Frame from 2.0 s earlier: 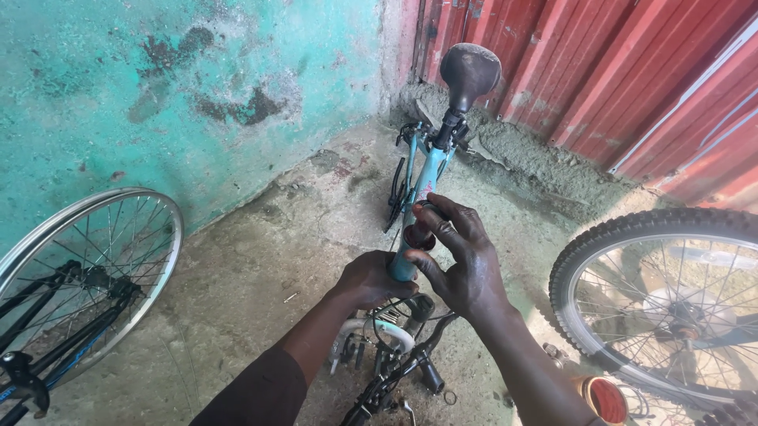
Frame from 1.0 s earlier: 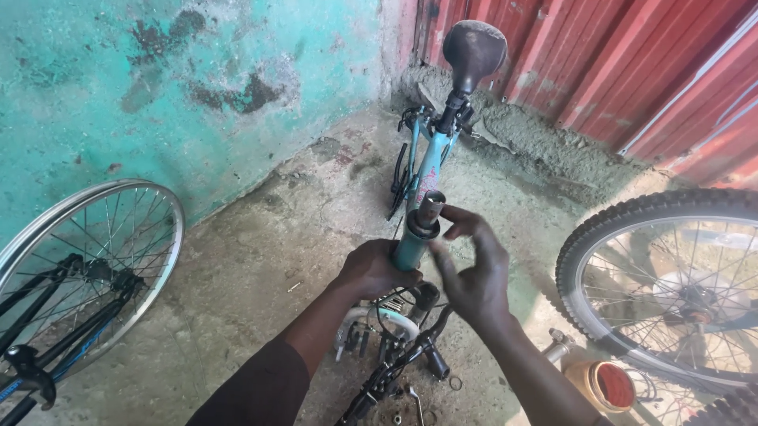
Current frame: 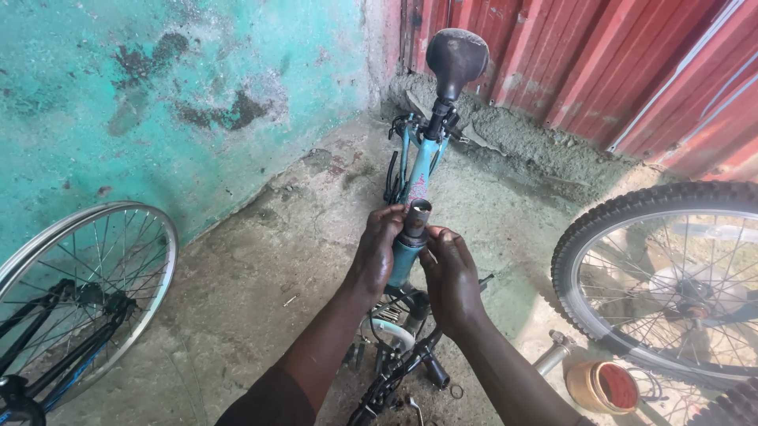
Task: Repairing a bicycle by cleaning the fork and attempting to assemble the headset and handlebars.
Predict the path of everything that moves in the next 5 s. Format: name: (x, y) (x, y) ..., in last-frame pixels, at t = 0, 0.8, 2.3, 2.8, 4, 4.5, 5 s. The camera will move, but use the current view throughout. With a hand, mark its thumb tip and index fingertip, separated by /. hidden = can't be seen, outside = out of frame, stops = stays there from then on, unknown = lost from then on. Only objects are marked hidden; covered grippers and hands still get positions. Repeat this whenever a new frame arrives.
light blue bicycle frame: (423, 168) (423, 168) (423, 168) (423, 168) (385, 197) (374, 202) (366, 206)
black bicycle fork: (397, 290) (397, 290) (397, 290) (397, 290) (351, 299) (345, 303) (336, 301)
dark metal headset ring: (411, 238) (406, 244) (412, 243) (404, 245) (309, 268) stops
left hand: (404, 223)/(409, 212) (392, 229)/(416, 226) (391, 235)/(409, 222) (394, 228)/(414, 222) (315, 279)/(341, 290) (318, 281)/(340, 289) (311, 291)/(332, 295)
right hand: (446, 237)/(428, 228) (419, 227)/(421, 228) (419, 239)/(410, 235) (415, 216)/(412, 220) (398, 242)/(382, 221) (386, 262)/(377, 235) (361, 270)/(361, 232)

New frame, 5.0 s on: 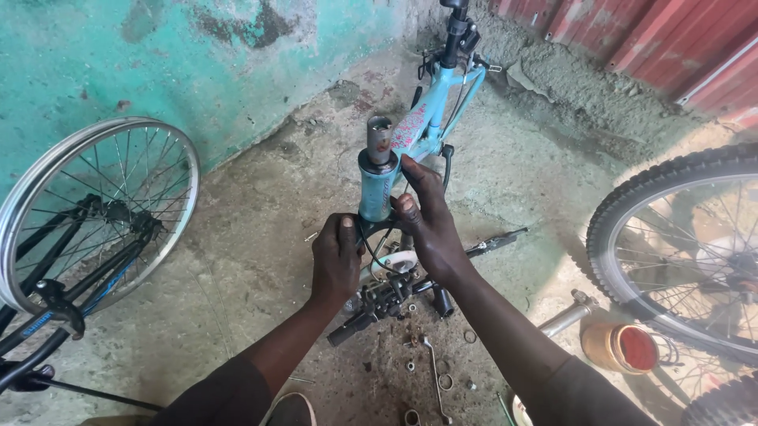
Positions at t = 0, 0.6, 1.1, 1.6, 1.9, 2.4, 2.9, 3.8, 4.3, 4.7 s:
light blue bicycle frame: (416, 125) (413, 125) (402, 126) (405, 126) (406, 127) (412, 125) (391, 126) (389, 132) stops
black bicycle fork: (373, 227) (368, 226) (360, 226) (364, 225) (367, 227) (373, 226) (353, 228) (350, 232) (349, 223) (349, 223)
left hand: (342, 218)/(361, 226) (337, 219)/(359, 228) (330, 220)/(353, 229) (336, 221)/(356, 227) (333, 220)/(356, 223) (336, 221)/(360, 222) (318, 229)/(345, 254) (313, 242)/(323, 217) (484, 262)/(482, 212) outside
right hand: (406, 194)/(404, 157) (386, 209)/(391, 160) (376, 216)/(381, 158) (377, 219)/(388, 162) (394, 211)/(388, 164) (419, 202)/(403, 168) (380, 223)/(369, 175) (406, 218)/(388, 190) (450, 251)/(442, 220) outside/(591, 424)

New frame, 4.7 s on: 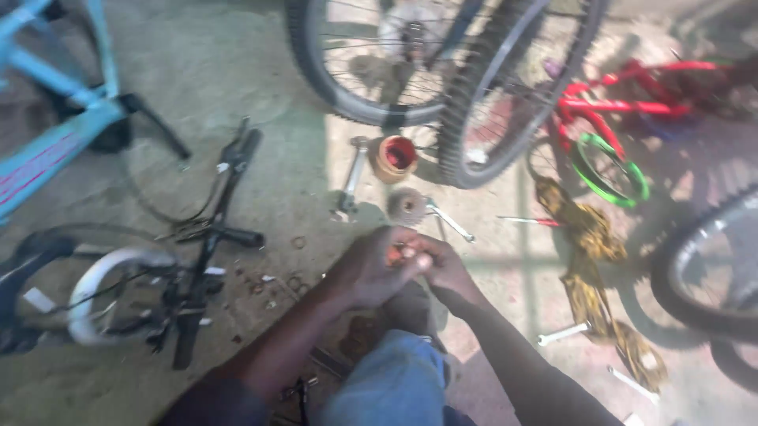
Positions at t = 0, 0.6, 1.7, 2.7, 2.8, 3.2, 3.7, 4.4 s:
stained yellow rag: (592, 254) (582, 227) outside (698, 333) (691, 348) (717, 396) outside (461, 323)
left hand: (411, 265)/(407, 238) (445, 288)/(447, 272) (575, 301)/(573, 271) (598, 239)/(606, 237) (669, 253)/(658, 244) unknown
right hand: (407, 253)/(398, 249) (564, 231)/(564, 226) (753, 289)/(721, 241) unknown

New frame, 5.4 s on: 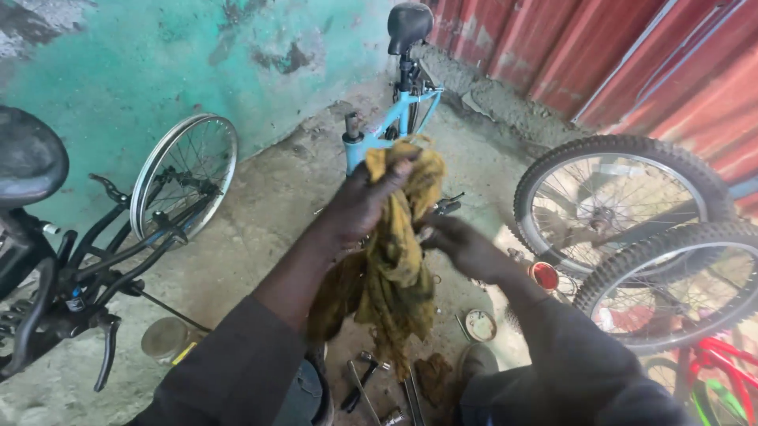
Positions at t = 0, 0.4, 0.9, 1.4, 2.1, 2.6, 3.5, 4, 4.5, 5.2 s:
stained yellow rag: (400, 243) (375, 233) (345, 215) (366, 231) (414, 224) (378, 212) (394, 213) (428, 230) (428, 224) (424, 225)
left hand: (418, 166)/(423, 156) (396, 168)/(407, 143) (316, 177)/(293, 187) (341, 210)/(308, 207) (396, 211)/(399, 211) (249, 137)/(258, 139) (380, 153)/(384, 170) (397, 163)/(381, 172) (420, 199)/(412, 199) (409, 176)/(408, 199)
right hand: (422, 243)/(413, 233) (388, 289)/(372, 266) (425, 249)/(441, 233) (416, 246)/(415, 235) (430, 218)/(430, 205) (491, 249)/(493, 243) (428, 224)/(427, 182) (442, 199)/(427, 210) (437, 180)/(437, 191) (441, 189)/(437, 206)

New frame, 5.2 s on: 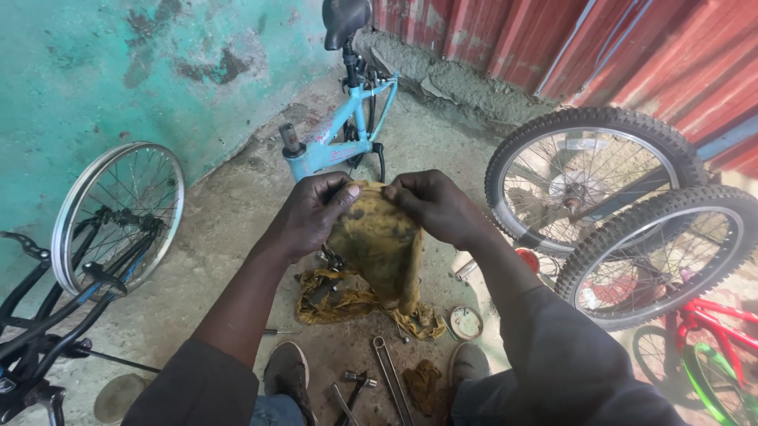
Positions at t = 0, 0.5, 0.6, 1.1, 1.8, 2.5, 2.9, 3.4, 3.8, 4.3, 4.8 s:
stained yellow rag: (379, 237) (380, 225) (377, 220) (415, 225) (347, 232) (328, 251) (351, 308) (312, 242) (319, 390) (425, 246) (384, 244)
left hand: (354, 184)/(358, 210) (335, 167)/(343, 201) (333, 164)/(342, 196) (358, 190)/(359, 230) (340, 167)/(362, 197) (307, 181)/(310, 188) (208, 151)/(211, 163) (269, 162)/(291, 183) (147, 242)/(140, 235) (211, 229)/(184, 227) (382, 227)/(372, 199)
right hand: (392, 195)/(390, 214) (397, 184)/(393, 206) (398, 186)/(396, 207) (455, 160)/(458, 161) (360, 232)/(368, 229) (320, 270)/(332, 290) (355, 238)/(369, 241) (311, 230)/(296, 257) (315, 316)/(322, 342) (443, 193)/(433, 212) (391, 187)/(393, 211)

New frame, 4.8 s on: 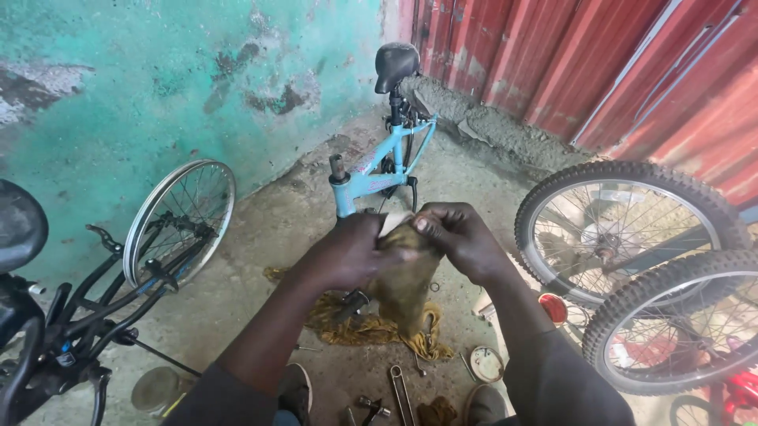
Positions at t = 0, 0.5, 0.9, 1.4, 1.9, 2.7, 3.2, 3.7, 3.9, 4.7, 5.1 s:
stained yellow rag: (405, 270) (496, 220) (452, 222) (407, 260) (367, 259) (421, 247) (359, 300) (366, 280) (371, 281) (384, 260) (380, 271)
left hand: (406, 253)/(399, 227) (362, 262)/(365, 261) (417, 318)/(421, 290) (375, 223)/(395, 245) (356, 194)/(391, 233) (376, 242)/(367, 242) (366, 230)/(377, 232) (365, 235)/(372, 227) (355, 241)/(368, 232) (361, 227)/(359, 225) (369, 224)/(370, 231)
right hand: (418, 218)/(417, 241) (541, 144)/(509, 191) (512, 158)/(474, 143) (519, 199)/(524, 206) (392, 266)/(386, 244) (444, 209)/(449, 206) (406, 256)/(395, 253) (389, 260)/(388, 257) (386, 280)/(388, 264) (398, 255)/(403, 241) (404, 240)/(406, 238)

